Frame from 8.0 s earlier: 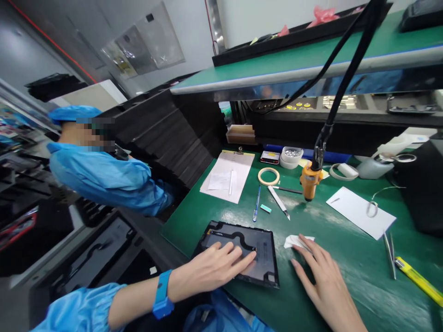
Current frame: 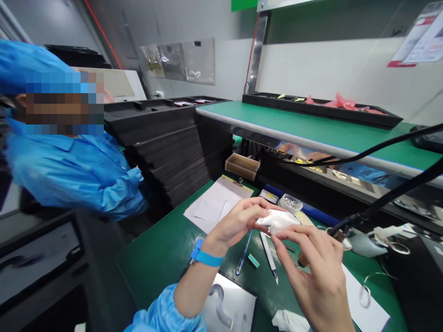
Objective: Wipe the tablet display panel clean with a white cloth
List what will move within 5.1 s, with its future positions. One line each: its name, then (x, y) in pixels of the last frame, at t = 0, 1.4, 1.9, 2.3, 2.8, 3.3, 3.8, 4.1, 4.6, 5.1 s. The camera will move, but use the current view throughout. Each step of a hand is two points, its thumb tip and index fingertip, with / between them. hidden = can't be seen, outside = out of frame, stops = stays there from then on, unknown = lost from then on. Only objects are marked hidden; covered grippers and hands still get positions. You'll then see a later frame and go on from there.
bunch of white cloths: (278, 221) (258, 240) (257, 241) (260, 255) (271, 258) (269, 255) (264, 253) (262, 247) (267, 250) (250, 236)
single white cloth: hidden hidden hidden hidden hidden hidden (284, 252) (284, 247) (289, 234) (298, 280)
left hand: (273, 215)/(270, 215) (262, 234)/(257, 226) (261, 236)/(256, 228) (264, 228)/(265, 235) (269, 239)/(269, 242) (275, 244)/(266, 242) (278, 246)/(269, 240) (275, 245)/(266, 239) (271, 240)/(268, 236) (253, 229)/(245, 231)
right hand: (279, 238)/(279, 238) (264, 260)/(263, 254) (258, 253)/(257, 257) (268, 243)/(268, 246) (278, 234)/(275, 239) (280, 235)/(274, 233) (289, 232)/(284, 226) (296, 229)/(293, 223) (300, 226)/(297, 219) (298, 242)/(289, 236)

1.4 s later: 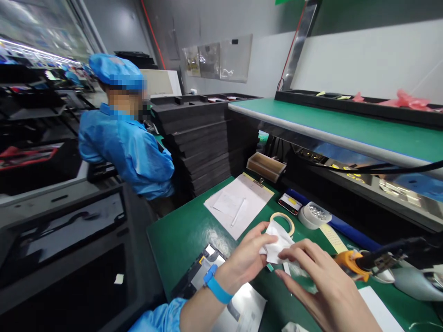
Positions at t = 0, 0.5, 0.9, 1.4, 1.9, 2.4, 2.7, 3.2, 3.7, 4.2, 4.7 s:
bunch of white cloths: (277, 243) (276, 245) (277, 260) (290, 265) (288, 262) (283, 259) (280, 252) (285, 257) (268, 239) (270, 238) (269, 231)
single white cloth: hidden hidden hidden hidden hidden (307, 263) (306, 258) (315, 246) (322, 297) (294, 257) (296, 255)
left hand: (283, 238)/(277, 230) (281, 240)/(275, 231) (285, 233)/(284, 241) (291, 244)/(289, 250) (298, 252)/(285, 249) (300, 255)/(289, 247) (296, 254)/(285, 245) (291, 248)/(288, 243) (272, 231)/(262, 232) (269, 225)/(272, 231) (277, 230)/(272, 226)
right hand: (283, 266)/(281, 259) (276, 258)/(274, 261) (288, 249)/(288, 253) (302, 242)/(296, 247) (305, 244)/(296, 240) (315, 243)/(310, 235) (324, 241)/(321, 234) (329, 238)/(327, 231) (326, 256)/(315, 247) (280, 243)/(281, 248) (279, 236)/(283, 237)

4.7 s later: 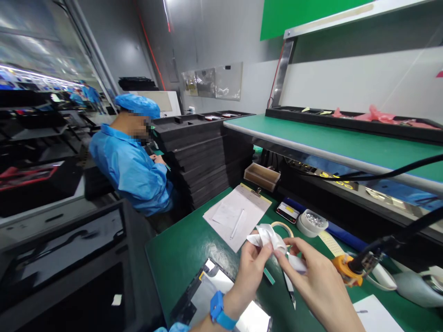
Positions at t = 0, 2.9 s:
bunch of white cloths: (267, 240) (274, 233)
left hand: (274, 238)/(270, 235) (266, 236)/(265, 226)
right hand: (277, 245)/(281, 246) (276, 237)/(279, 234)

